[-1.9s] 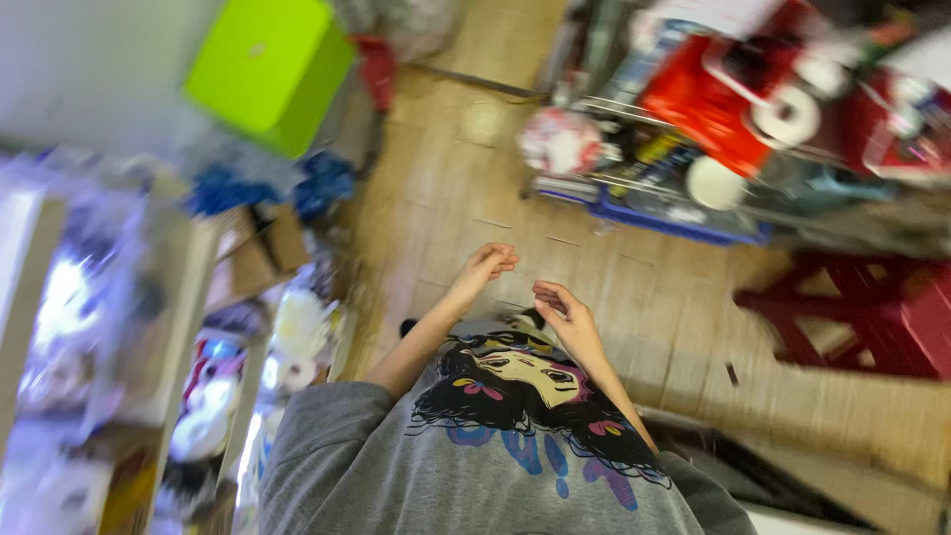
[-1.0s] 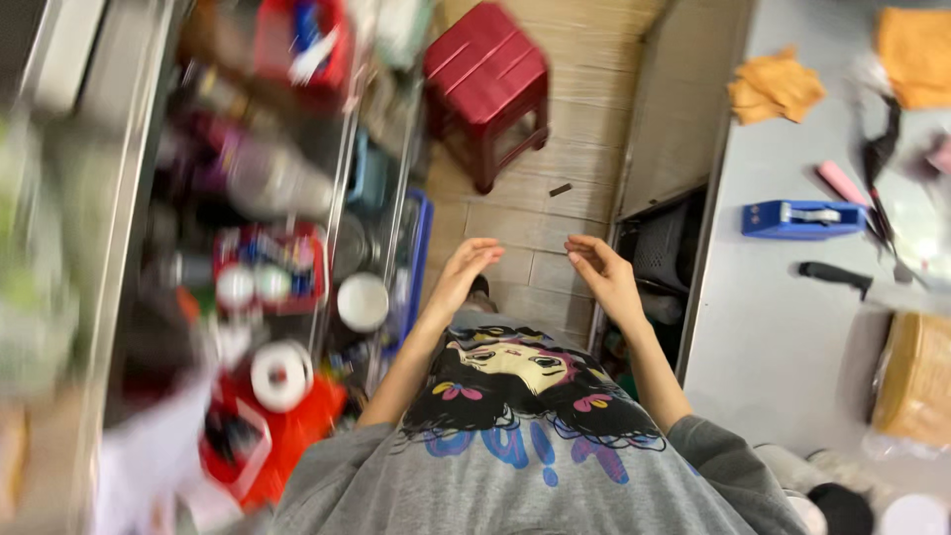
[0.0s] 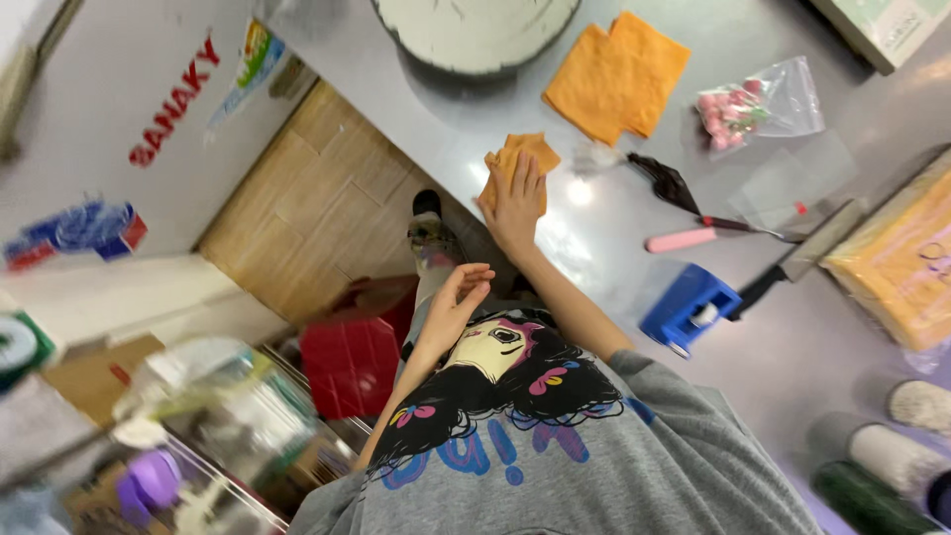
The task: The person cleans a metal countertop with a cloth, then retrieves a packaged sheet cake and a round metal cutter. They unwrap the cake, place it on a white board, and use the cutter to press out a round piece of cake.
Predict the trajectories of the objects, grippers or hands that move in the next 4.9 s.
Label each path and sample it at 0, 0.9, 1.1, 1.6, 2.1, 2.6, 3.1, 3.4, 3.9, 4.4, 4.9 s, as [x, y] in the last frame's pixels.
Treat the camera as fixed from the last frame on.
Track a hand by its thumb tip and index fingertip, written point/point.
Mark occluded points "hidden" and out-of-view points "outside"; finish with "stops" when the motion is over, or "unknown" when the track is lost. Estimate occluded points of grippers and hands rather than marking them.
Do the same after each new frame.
small crumpled orange cloth: [520, 166] outside outside outside [580, 211] [553, 144] [553, 180] [485, 129] outside [518, 160] [415, 33]
chipped white cake turntable: [475, 22] [475, 22] [480, 23] outside outside outside outside outside outside outside outside
left hand: [485, 286]/[486, 269] [335, 25]/[329, 6] [389, 22]/[399, 48] outside outside outside outside outside outside outside outside
right hand: [477, 199]/[497, 162] outside [574, 50]/[583, 29] [515, 9]/outside [578, 199]/[601, 211] [547, 150]/[563, 138] [553, 190]/[540, 189] [484, 133]/[474, 137] outside [507, 184]/[518, 151] [402, 41]/[421, 15]

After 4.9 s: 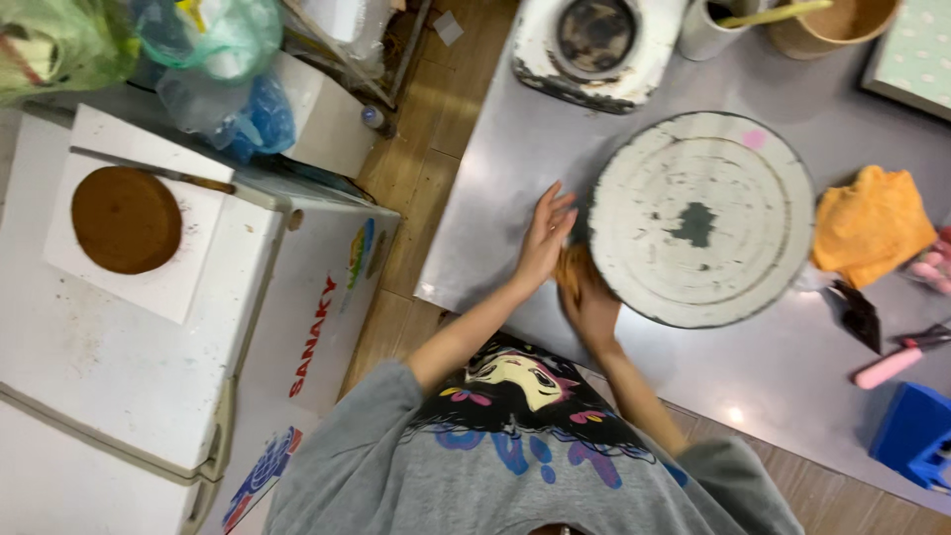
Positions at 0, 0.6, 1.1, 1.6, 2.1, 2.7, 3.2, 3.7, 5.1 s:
small crumpled orange cloth: [574, 272] [425, 262] [578, 309] [460, 300] [730, 401] [845, 428] [760, 328] [649, 315] [797, 374]
chipped white cake turntable: [701, 218] [701, 218] [701, 218] [701, 218] [701, 218] [712, 215] [631, 225] [591, 215] [598, 218]
clear bag of pink decorations: [935, 263] [935, 263] [935, 263] [935, 263] [935, 263] [935, 263] [935, 263] [935, 263] outside
left hand: [568, 216]/[557, 186] [391, 272]/[388, 247] [405, 284]/[409, 260] [418, 300]/[424, 277] [577, 354]/[590, 342] [644, 291]/[652, 289] [568, 291]/[580, 286] [510, 289]/[536, 283] [717, 341]/[716, 330]
right hand: [564, 283]/[576, 257] [445, 284]/[432, 265] [567, 316]/[592, 300] [443, 320]/[428, 303] [714, 409]/[741, 400] [815, 422]/[864, 431] [732, 330]/[760, 309] [639, 333]/[637, 303] outside

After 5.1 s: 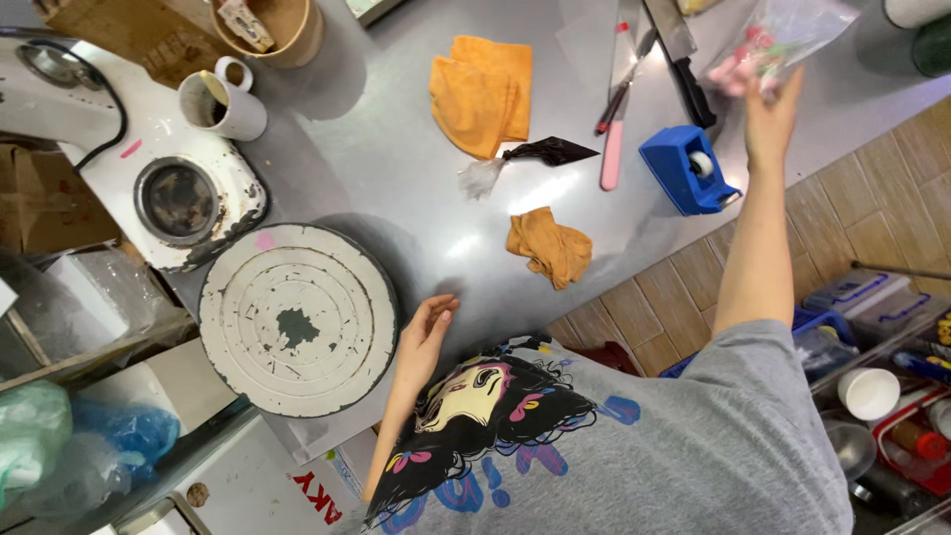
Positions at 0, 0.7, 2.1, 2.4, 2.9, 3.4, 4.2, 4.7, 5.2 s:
blue tape dispenser: [687, 169] [766, 143] [782, 133] stops
black-handled knife: [679, 56] [679, 56] [670, 38] [640, 87] [644, 111] stops
pink-handled spatula: [617, 107] [617, 107] [617, 107] [622, 107] [642, 150] stops
piping bag of dark chocolate: [541, 153] [541, 153] [541, 153] [541, 153] [541, 153] [505, 150] [310, 143] stops
left hand: [447, 313]/[449, 298] [468, 331]/[469, 312] [482, 331]/[478, 307] [482, 338]/[480, 314] [490, 368]/[486, 338] [474, 382]/[467, 352] [475, 350]/[465, 322] [482, 337]/[474, 308] [489, 346]/[480, 316]
right hand: [741, 76]/[792, 52] [752, 173]/[799, 149] [659, 94]/[693, 62] [644, 150]/[672, 115] [512, 260]/[508, 240] [518, 171]/[517, 142] [452, 91]/[478, 52] [470, 77]/[485, 60] [490, 128]/[518, 70]

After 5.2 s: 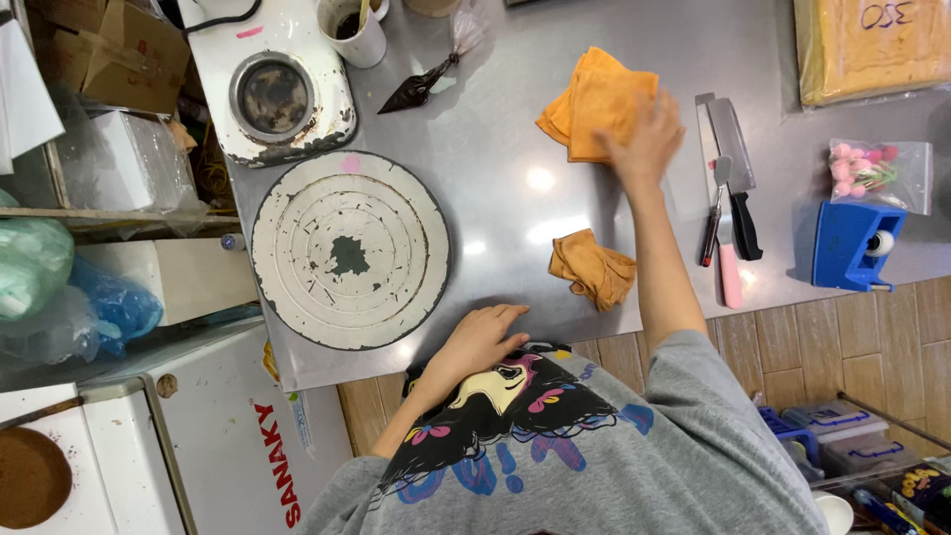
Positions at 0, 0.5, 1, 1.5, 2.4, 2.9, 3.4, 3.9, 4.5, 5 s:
small crumpled orange cloth: [593, 269] [593, 269] [603, 295] [523, 256] [298, 397] [452, 389] [649, 333] [509, 382] hidden hidden
larger folded orange cloth: [602, 107] [545, 127] [541, 153] [541, 153] [541, 153] [541, 153] [541, 153] [541, 153] hidden hidden
left hand: [525, 338]/[523, 308] [519, 336]/[516, 305] [521, 379]/[520, 349] [448, 464]/[447, 430] [334, 510]/[328, 479] [397, 432]/[392, 401] [473, 351]/[467, 318] [338, 431]/[322, 403] outside outside
right hand: [593, 137]/[639, 94] [526, 153]/[526, 111] [600, 289]/[610, 257] [518, 256]/[516, 229] [322, 380]/[290, 369] [477, 381]/[445, 382] [660, 328]/[666, 295] [355, 432]/[337, 431] outside outside

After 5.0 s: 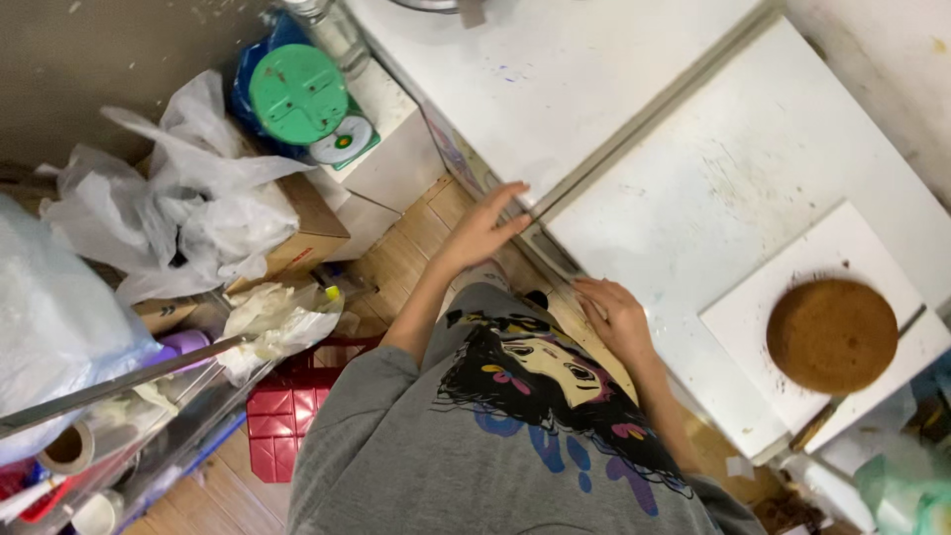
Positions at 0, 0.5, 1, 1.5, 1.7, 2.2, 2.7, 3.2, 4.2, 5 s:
round metal tray with cutter and spatula: [438, 4] [438, 4] outside outside [650, 7] [735, 38] [797, 100] [844, 154] stops
black pen: hidden outside outside outside outside outside outside outside [669, 165] [324, 353]
left hand: [528, 220]/[526, 192] outside outside outside outside outside [768, 42]/[746, 17] [821, 83]/[802, 61] [540, 183]/[554, 165] [148, 494]/[116, 482]
right hand: [579, 301]/[574, 288] [450, 155]/[442, 151] [444, 24]/[438, 36] [545, 81]/[532, 93] [613, 119]/[597, 130] [656, 145]/[656, 144] [764, 185]/[840, 189] [787, 227]/[850, 224] [662, 196]/[644, 212] [278, 442]/[271, 431]

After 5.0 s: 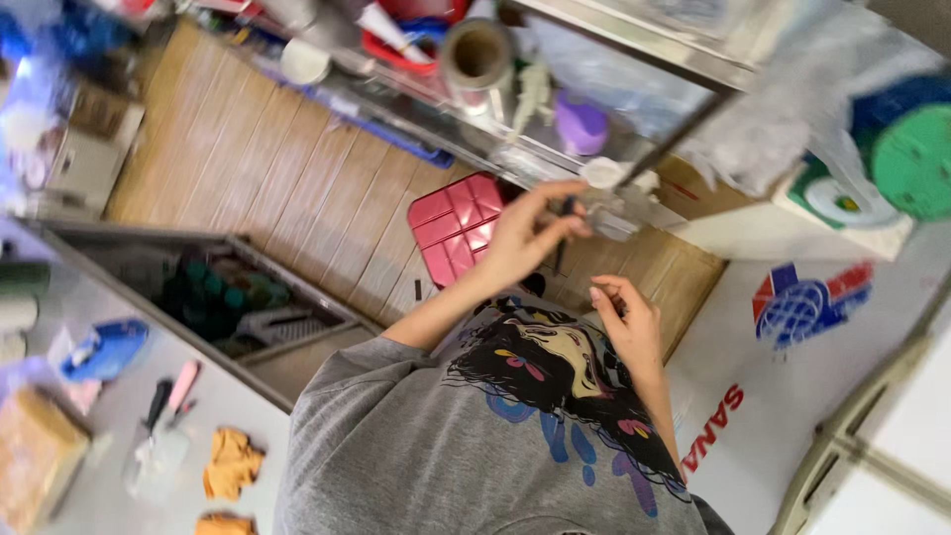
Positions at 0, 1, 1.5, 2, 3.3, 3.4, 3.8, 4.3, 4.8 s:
white chest freezer lid: [914, 379] [914, 379] [914, 379] [914, 379] outside outside outside outside hidden
right hand: [597, 293]/[600, 279] [492, 259]/[491, 248] [490, 256]/[493, 248] [572, 307]/[577, 300] [919, 505]/[920, 506] [944, 495]/[945, 496] [949, 445]/outside outside [860, 454]/[857, 457]

